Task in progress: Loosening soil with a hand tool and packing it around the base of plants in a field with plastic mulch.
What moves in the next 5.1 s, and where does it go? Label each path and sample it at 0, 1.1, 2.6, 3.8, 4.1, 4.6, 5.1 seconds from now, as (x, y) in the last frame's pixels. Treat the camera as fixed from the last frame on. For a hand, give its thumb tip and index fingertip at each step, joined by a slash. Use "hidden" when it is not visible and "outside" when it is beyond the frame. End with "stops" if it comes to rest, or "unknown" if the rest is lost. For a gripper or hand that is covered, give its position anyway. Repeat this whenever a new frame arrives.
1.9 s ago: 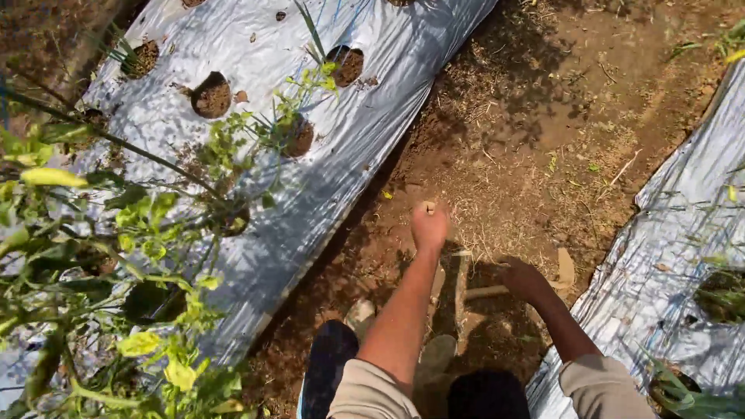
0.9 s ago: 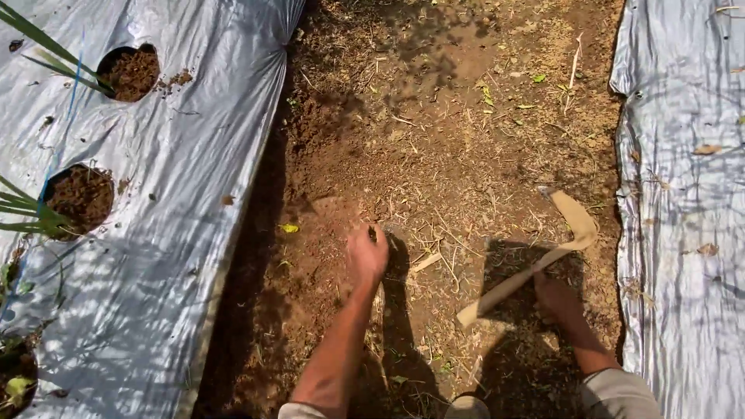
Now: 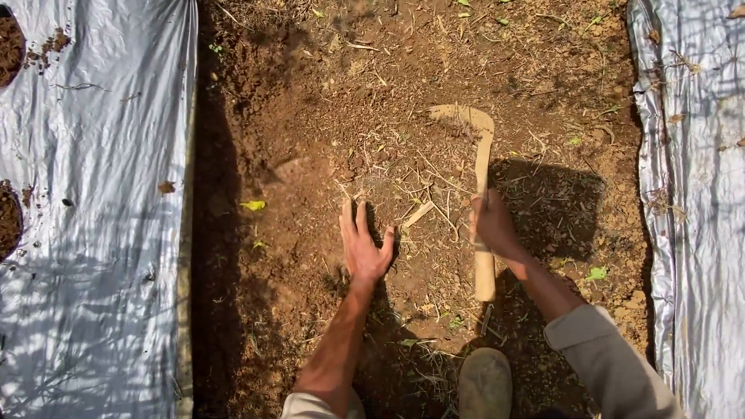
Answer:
curved sickle with wooden handle: (482, 175) (481, 113) (406, 146) (461, 163) (447, 170) (448, 189) (437, 191)
bunch of dry twigs and plant debris: (428, 204) (428, 204) (428, 204) (428, 204) (428, 204) (413, 206) (410, 215)
right hand: (477, 198)/(475, 201) (476, 132)/(476, 136) (417, 173)/(420, 166) (470, 187)/(466, 181) (459, 195)/(455, 189) (459, 211)/(465, 192) (442, 224)/(444, 209)

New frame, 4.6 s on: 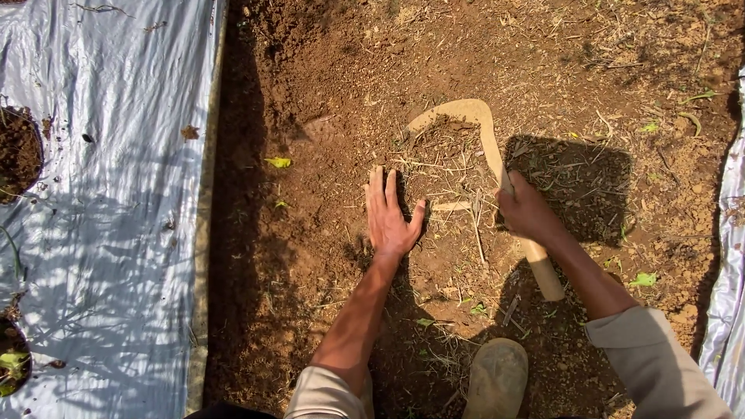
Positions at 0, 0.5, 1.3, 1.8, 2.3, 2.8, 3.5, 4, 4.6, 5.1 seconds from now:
curved sickle with wooden handle: (497, 166) (485, 166) (523, 205) (587, 194) (612, 205) (623, 230) (591, 241) (608, 235) (581, 223) (584, 190)
bunch of dry twigs and plant debris: (449, 180) (448, 191) (471, 188) (459, 195) stops
left hand: (422, 201)/(393, 170) (416, 196)/(385, 167) (426, 173)/(400, 145) (426, 185)/(403, 153) (427, 186)/(405, 154) (429, 185)/(407, 154) stops
right hand: (502, 192)/(511, 171) (483, 204)/(486, 187) (512, 228)/(510, 219) (562, 214)/(565, 207) (576, 221)/(585, 212) (577, 241)/(592, 231) (549, 266)/(555, 258) (571, 251)/(578, 249) (546, 241)/(549, 231) (560, 208)/(553, 202)

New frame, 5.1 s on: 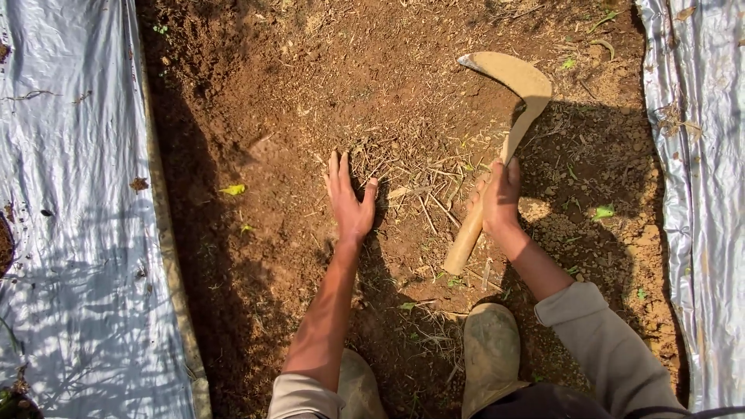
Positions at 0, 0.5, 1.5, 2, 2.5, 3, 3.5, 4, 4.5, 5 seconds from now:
curved sickle with wooden handle: (513, 140) (497, 134) outside (477, 33) (446, 77) (439, 41) (428, 67) (443, 152) (511, 132) (519, 137)
left hand: (374, 175)/(345, 152) (374, 176)/(345, 153) (370, 150)/(343, 133) (367, 149)/(342, 134) (369, 150)/(343, 135) (370, 150)/(339, 134) (370, 156)/(330, 136) (350, 157)/(336, 137) (470, 281)/(478, 240) (475, 276)/(491, 245)
right hand: (495, 162)/(490, 158) (491, 158)/(480, 161) outside (478, 60)/(475, 56) (458, 97)/(451, 99) (440, 62)/(439, 66) (439, 86)/(431, 85) (461, 174)/(460, 170) (510, 150)/(508, 147) (515, 154)/(511, 148)

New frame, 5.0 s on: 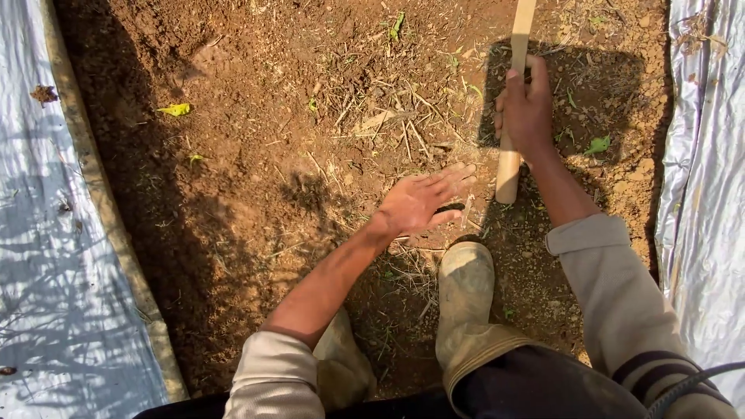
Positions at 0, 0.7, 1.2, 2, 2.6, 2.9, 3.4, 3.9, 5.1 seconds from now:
curved sickle with wooden handle: (519, 49) (517, 48) (519, 45) (523, 48) (527, 45) (528, 42) (525, 45) (519, 33) (519, 39)
bunch of dry twigs and plant debris: (384, 102) (384, 102) (394, 85) (368, 84) (368, 84) (368, 84) (368, 84) (369, 77) (371, 86)
left hand: (455, 213)/(474, 180) (485, 211)/(502, 174) (472, 141)/(471, 99) (420, 235)/(444, 205) (375, 175)/(383, 140) (350, 162)/(306, 145) (340, 134)/(316, 112) (315, 66)/(286, 40) (367, 82)/(328, 49)
right hand: (513, 71)/(508, 64) (514, 68)/(510, 61) (516, 66)/(510, 63) (512, 66)/(507, 72) (513, 66)/(505, 64) (511, 65)/(505, 62) (516, 71)/(508, 59) (455, 80)/(479, 32) (371, 63)/(380, 9)

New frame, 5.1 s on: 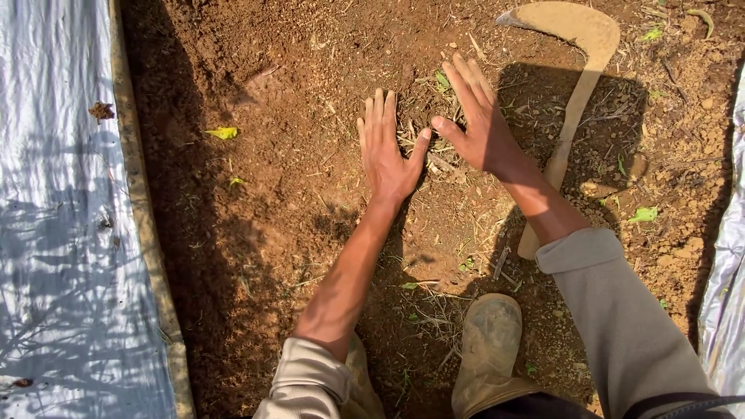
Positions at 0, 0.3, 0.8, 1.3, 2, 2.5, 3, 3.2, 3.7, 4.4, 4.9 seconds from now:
bunch of dry twigs and plant debris: (431, 137) (427, 149) (426, 149) (425, 150) (348, 44) hidden hidden hidden hidden hidden hidden
left hand: (425, 131)/(389, 93) (418, 126)/(406, 98) (416, 144)/(413, 123) (414, 134)/(409, 112) outside unknown
right hand: (435, 118)/(448, 63) (430, 126)/(428, 95) (436, 142)/(435, 119) (437, 140)/(440, 120) (386, 20)/outside unknown

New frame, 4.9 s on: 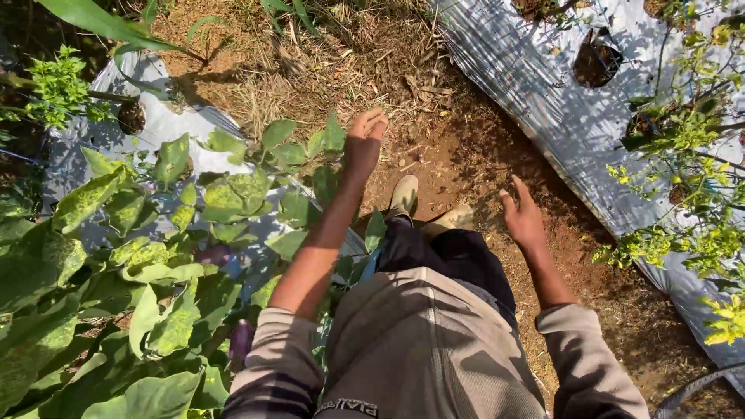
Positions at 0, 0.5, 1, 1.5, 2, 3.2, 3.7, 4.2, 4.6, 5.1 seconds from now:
left hand: (386, 120)/(380, 108) (460, 219)/(456, 198) (362, 161)/(362, 151) (344, 130)/(345, 117) (376, 139)/(373, 128) (480, 259)/(479, 255) (471, 227)/(470, 223) (491, 214)/(490, 209) (480, 221)/(480, 217) (525, 221)/(529, 209)
right hand: (504, 197)/(511, 175) (528, 241)/(533, 247) (538, 113)/(531, 109) (515, 281)/(512, 278) (583, 73)/(573, 75) (593, 53)/(567, 50) outside outside outside outside

